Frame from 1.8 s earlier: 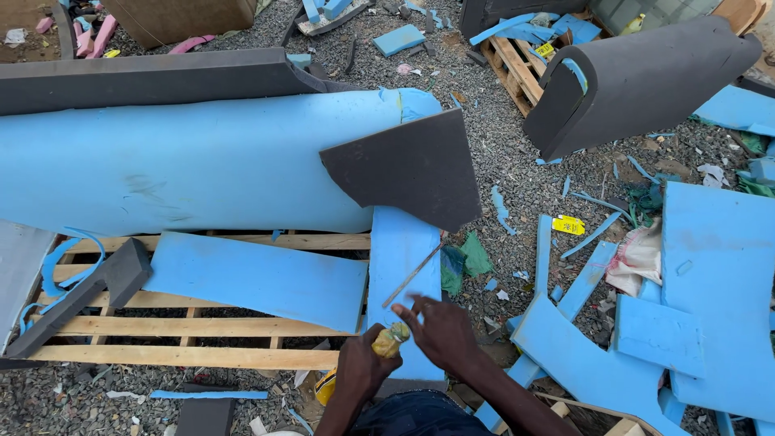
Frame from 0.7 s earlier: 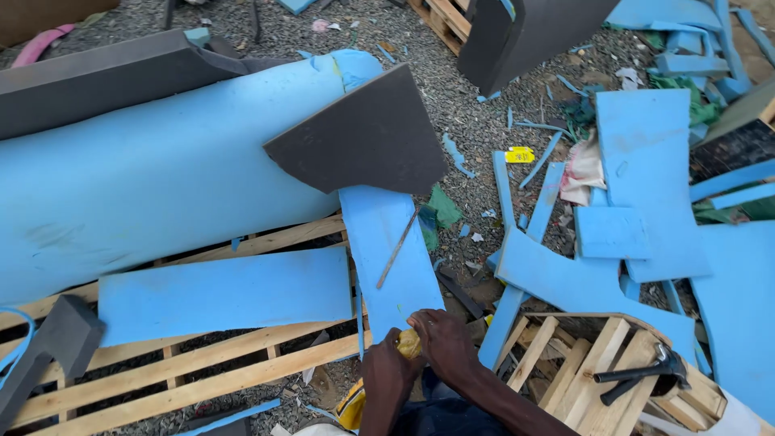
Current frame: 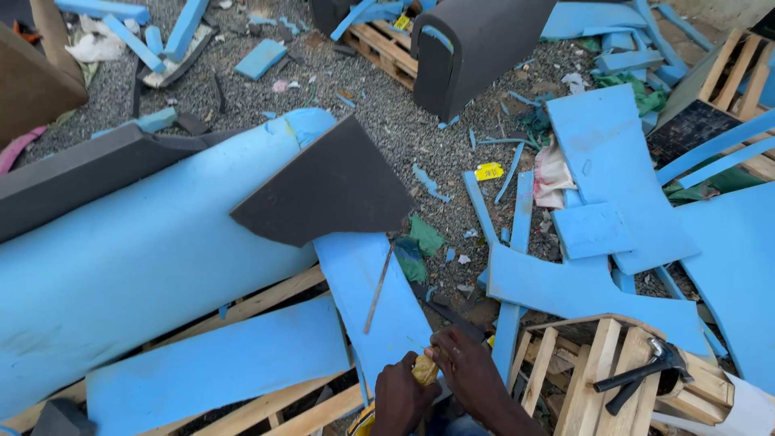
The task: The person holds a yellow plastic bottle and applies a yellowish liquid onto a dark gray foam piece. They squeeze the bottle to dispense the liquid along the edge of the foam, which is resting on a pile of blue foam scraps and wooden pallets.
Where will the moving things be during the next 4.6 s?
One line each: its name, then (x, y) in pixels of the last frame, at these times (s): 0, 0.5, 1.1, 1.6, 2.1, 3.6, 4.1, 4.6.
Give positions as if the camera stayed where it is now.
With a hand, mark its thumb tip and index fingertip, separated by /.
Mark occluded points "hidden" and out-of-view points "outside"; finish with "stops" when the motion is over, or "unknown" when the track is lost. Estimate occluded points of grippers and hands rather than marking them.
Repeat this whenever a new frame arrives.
yellow plastic bottle: (407, 384) (486, 361) (563, 371) (549, 372) (536, 346) (438, 58) (412, 65) (439, 31)
left hand: (435, 386)/(420, 371) (522, 360)/(501, 340) (599, 383)/(583, 362) (598, 395)/(583, 366) (591, 354)/(575, 324) (461, 44)/(440, 40) (417, 49)/(405, 61) (434, 15)/(422, 30)
right hand: (430, 349)/(431, 346) (529, 317)/(530, 318) (618, 354)/(637, 357) (617, 360)/(624, 362) (614, 321)/(613, 337) outside outside outside

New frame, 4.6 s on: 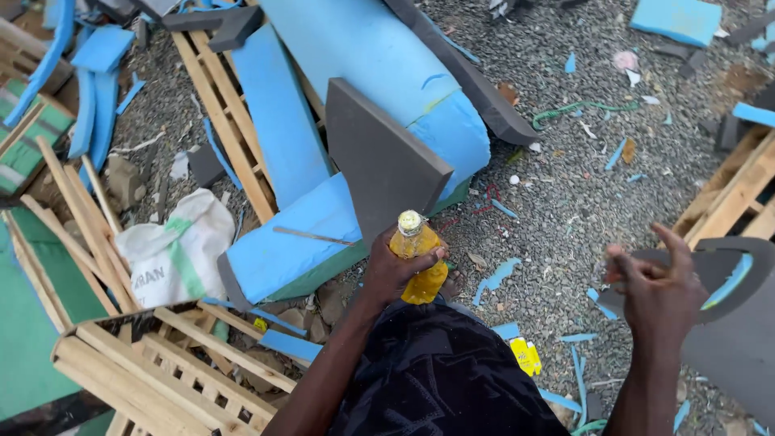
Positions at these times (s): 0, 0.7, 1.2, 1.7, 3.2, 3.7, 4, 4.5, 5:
yellow plastic bottle: (420, 262) (411, 298) (397, 286) (342, 243) (313, 252) (306, 241) (296, 231) (282, 215) (355, 166)
left hand: (442, 252)/(434, 236) (435, 288)/(438, 264) (427, 302)/(424, 278) (383, 229)/(365, 226) (331, 224)/(320, 234) (325, 210)/(310, 226) (313, 201)/(302, 214) (299, 185)/(284, 206) (374, 129)/(370, 145)
right hand: (613, 247)/(652, 228) (435, 267)/(429, 245) (428, 281)/(427, 281) (434, 286)/(439, 294) (613, 172)/(608, 122) (551, 128)/(554, 123) (635, 73)/(608, 72) (442, 152)/(448, 144) outside

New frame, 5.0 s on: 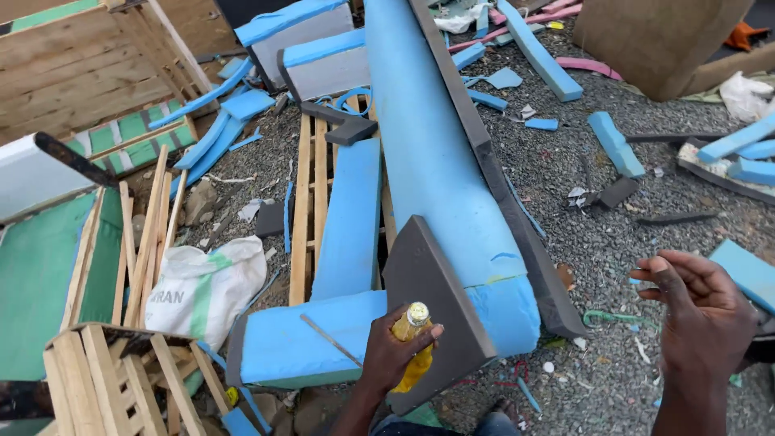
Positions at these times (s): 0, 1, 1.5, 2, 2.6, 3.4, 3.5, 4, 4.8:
yellow plastic bottle: (411, 349) (607, 320) (626, 231) (679, 227) (663, 255) (674, 257) (664, 259) (673, 241) (741, 197)
left hand: (442, 326)/(432, 333) (639, 305)/(612, 306) (657, 217)/(630, 220) (692, 212)/(680, 216) (658, 242)/(682, 242) (682, 234)/(667, 239) (671, 240)/(660, 242) (667, 219)/(660, 220) (739, 173)/(723, 180)
right hand: (658, 260)/(662, 254) (647, 340)/(633, 340) (717, 211)/(700, 217) outside/(756, 148) outside (716, 171)/(687, 176) (711, 163)/(682, 170) outside (767, 102)/(719, 114)

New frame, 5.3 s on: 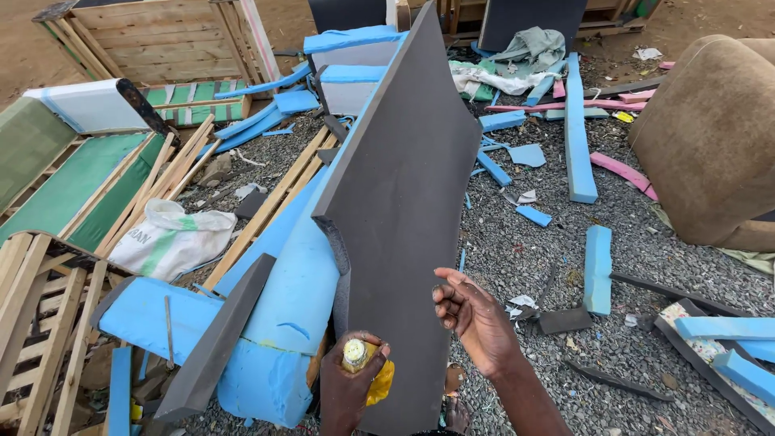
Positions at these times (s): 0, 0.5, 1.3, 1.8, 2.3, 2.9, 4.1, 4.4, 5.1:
yellow plastic bottle: (368, 369) (370, 376) (345, 371) (319, 388) (326, 393) (323, 416) (324, 418) (325, 418) (328, 405)
left hand: (387, 345)/(378, 346) (391, 355)/(378, 356) (368, 356)/(356, 344) (360, 367)/(345, 350) (364, 370)/(347, 357) (363, 393)/(353, 375) (362, 385)/(350, 373) (357, 375)/(347, 370) (352, 372)/(343, 368)
right hand: (456, 280)/(437, 272) (418, 317)/(419, 330) (345, 365)/(351, 342) (335, 380)/(350, 382) (364, 365)/(369, 382) (305, 402)/(293, 372) (333, 378)/(315, 366) (316, 372)/(315, 367) (333, 350)/(323, 337)

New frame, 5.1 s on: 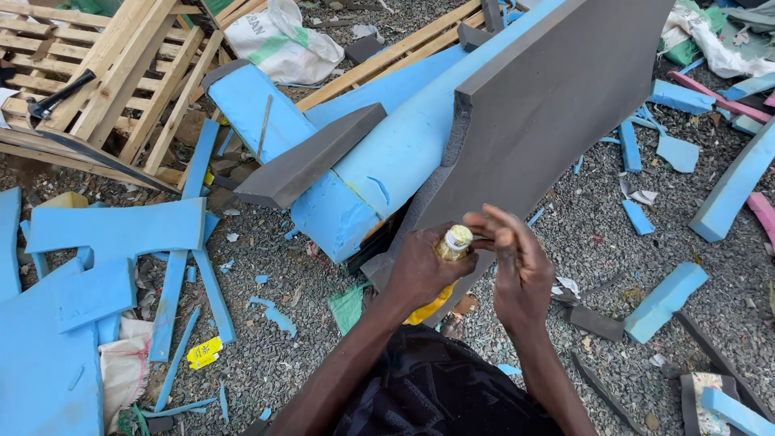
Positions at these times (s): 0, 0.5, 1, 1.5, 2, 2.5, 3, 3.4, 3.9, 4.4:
yellow plastic bottle: (441, 272) (447, 267) (448, 271) (445, 290) (443, 293) (427, 287) (423, 284) (455, 265) (441, 262) (437, 272)
left hand: (479, 259)/(469, 251) (478, 255)/(478, 242) (483, 261)/(476, 248) (498, 280)/(483, 241) (470, 263)/(472, 252) (451, 251)/(452, 236) (448, 251)/(445, 231) (480, 255)/(468, 220) (470, 278)/(465, 253) (461, 294)/(467, 265)
right hand: (501, 233)/(484, 214) (468, 238)/(473, 233) (506, 227)/(488, 225) (499, 243)/(498, 241) (531, 231)/(520, 228) (607, 255)/(613, 249) (697, 276)/(671, 270) (456, 292)/(457, 284) (512, 244)/(505, 216) (475, 271)/(464, 242)

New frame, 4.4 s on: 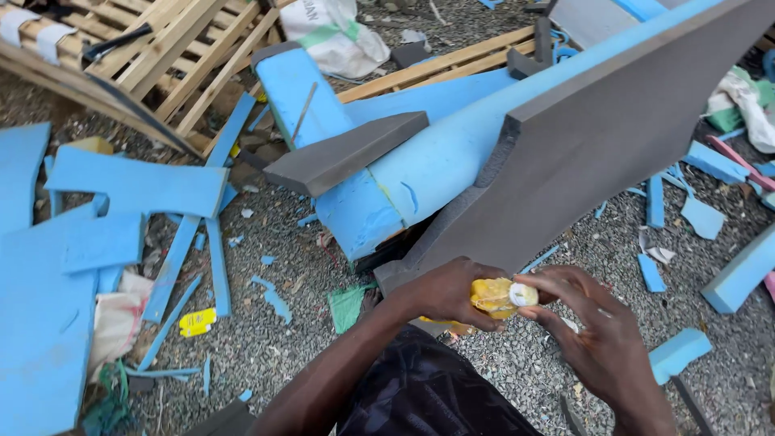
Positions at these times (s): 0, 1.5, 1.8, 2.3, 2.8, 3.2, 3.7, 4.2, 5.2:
yellow plastic bottle: (482, 300) (460, 304) (452, 323) (448, 303) (450, 310) (445, 291) (464, 304) (432, 301) (409, 254)
left hand: (503, 328)/(509, 298) (471, 338)/(481, 312) (470, 359)/(477, 338) (471, 333)/(476, 293) (471, 345)/(485, 307) (471, 317)/(472, 280) (480, 338)/(494, 308) (463, 317)/(462, 290) (390, 224)/(396, 214)
right hand: (528, 309)/(519, 276) (513, 305)/(518, 283) (501, 327)/(516, 329) (501, 278)/(511, 282) (502, 294)/(511, 320) (541, 264)/(523, 262) (489, 294)/(508, 304) (493, 282)/(488, 306) (439, 275)/(438, 263)

